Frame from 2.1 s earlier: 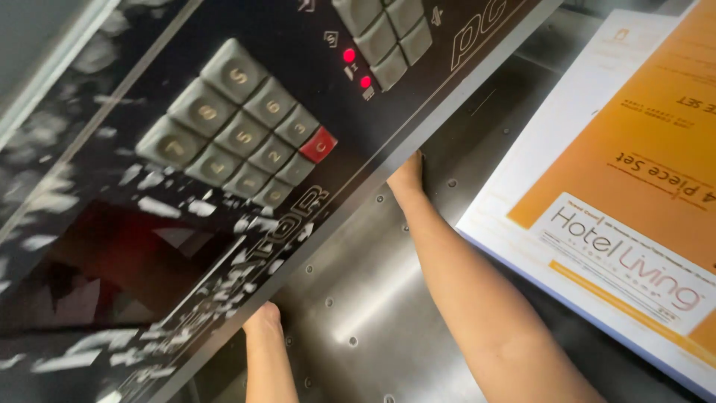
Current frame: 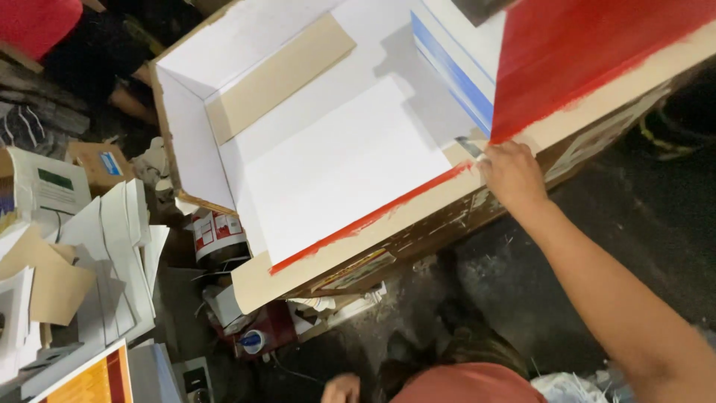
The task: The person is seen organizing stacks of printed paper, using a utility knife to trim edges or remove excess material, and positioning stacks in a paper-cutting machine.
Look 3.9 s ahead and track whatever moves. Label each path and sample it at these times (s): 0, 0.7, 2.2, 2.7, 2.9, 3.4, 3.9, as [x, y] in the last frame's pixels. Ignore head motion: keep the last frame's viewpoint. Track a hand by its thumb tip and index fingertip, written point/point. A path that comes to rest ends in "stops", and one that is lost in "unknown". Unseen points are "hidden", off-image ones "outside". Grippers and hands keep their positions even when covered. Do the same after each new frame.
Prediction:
utility knife: [471, 148] [472, 168] [426, 217] [341, 263] [320, 273] [263, 315] [355, 267]
blank white paper sheet: [341, 174] [341, 174] [341, 174] [341, 174] [341, 174] [341, 174] [335, 194]
right hand: [480, 165]/[487, 153] [495, 179]/[487, 168] [439, 232]/[432, 218] [347, 272]/[347, 263] [323, 284]/[325, 276] [290, 326]/[283, 308] [366, 279]/[359, 262]

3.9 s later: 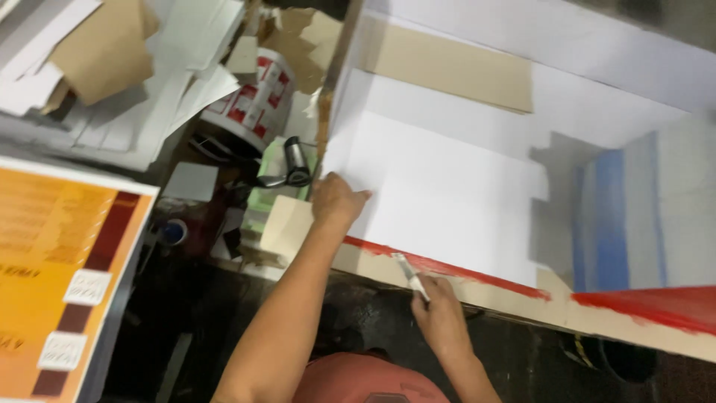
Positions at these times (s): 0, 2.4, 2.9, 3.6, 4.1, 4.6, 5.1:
blank white paper sheet: [442, 201] hidden hidden outside outside outside outside
orange Hotel Living printed sheet: [56, 280] [56, 280] outside outside outside outside outside
right hand: [417, 298]/[419, 277] outside outside outside outside outside outside

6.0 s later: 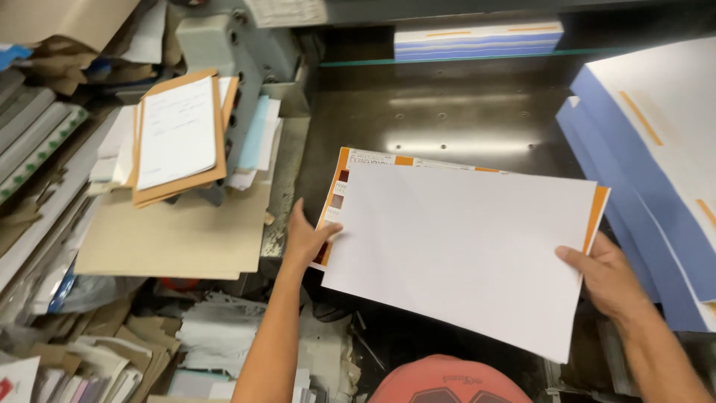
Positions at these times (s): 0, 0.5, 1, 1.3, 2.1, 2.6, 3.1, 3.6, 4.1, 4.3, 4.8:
blank white paper sheet: [459, 252] [447, 230] [447, 218] [440, 220] [456, 222] [443, 218] [448, 241] [465, 258] [450, 259] [470, 246] [455, 200]
orange Hotel Living printed sheet: [341, 196] [300, 204] [301, 238] [289, 236] [327, 178] [387, 129] [401, 141] [435, 146] [421, 146] [359, 248] [347, 225]
left hand: [339, 229]/[297, 202] [320, 221]/[307, 209] [325, 244]/[314, 227] [319, 243]/[313, 232] [336, 214]/[321, 201] [346, 209]/[327, 202] [409, 304]/[407, 297] [378, 353]/[400, 331] [406, 357]/[398, 343] [375, 327]/[371, 317] [377, 287]/[366, 280]
right hand: [562, 250]/[558, 234] [560, 237]/[552, 214] [568, 231]/[574, 208] [561, 225]/[569, 207] [553, 257]/[558, 243] [487, 287]/[501, 282] [571, 305]/[549, 301] [542, 314]/[541, 305] [519, 324]/[521, 315] [531, 310]/[532, 300] [476, 275]/[479, 256]

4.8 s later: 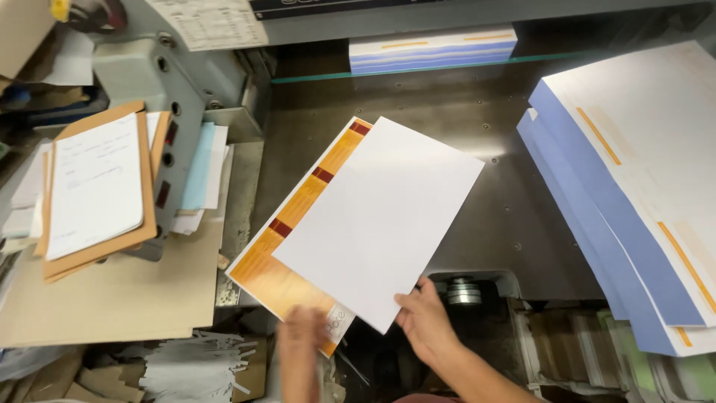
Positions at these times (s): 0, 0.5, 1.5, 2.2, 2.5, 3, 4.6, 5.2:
blank white paper sheet: [380, 222] [336, 162] [383, 68] hidden hidden hidden hidden hidden
orange Hotel Living printed sheet: [289, 252] [358, 191] [358, 191] [358, 191] [358, 191] [358, 191] [330, 216] [323, 239]
left hand: [309, 315]/[301, 308] [289, 233]/[276, 214] [328, 73]/[320, 70] [326, 76]/[319, 70] [326, 82]/[319, 77] [328, 82]/[322, 79] unknown
right hand: [400, 295]/[407, 276] [426, 148]/[426, 144] [454, 47]/[464, 45] [457, 19]/[465, 20] [453, 18]/[463, 18] [474, 66]/[485, 65] [382, 185]/[391, 170] [393, 199]/[396, 202]

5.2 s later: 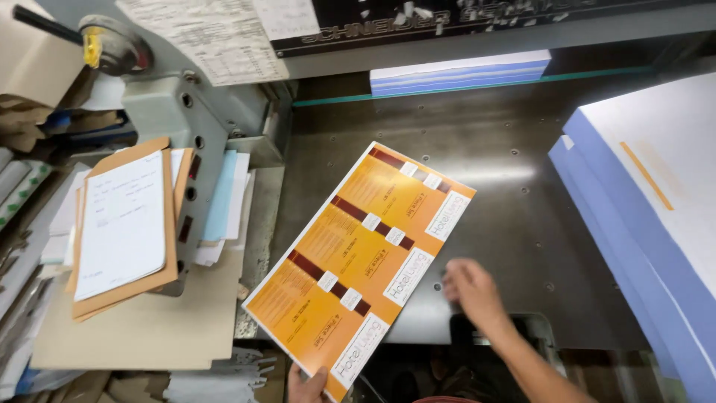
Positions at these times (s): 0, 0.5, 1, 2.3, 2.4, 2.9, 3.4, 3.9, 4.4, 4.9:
orange Hotel Living printed sheet: [358, 263] [387, 231] [426, 173] [462, 122] [471, 110] [476, 79] hidden hidden hidden hidden
left hand: [321, 368]/[309, 353] [321, 323]/[311, 301] [335, 229]/[333, 210] [352, 150]/[355, 133] [362, 132]/[365, 117] [388, 56]/[390, 56] [383, 39]/[388, 37] [384, 45]/[377, 44] stops
right hand: [455, 260]/[455, 259] [488, 233]/[484, 222] [505, 179]/[505, 171] [518, 134]/[525, 120] [526, 120]/[533, 110] [538, 49]/[545, 40] [563, 20]/[557, 17] [565, 30]/[590, 21] [557, 22]/[575, 21] [566, 18]/[579, 15]

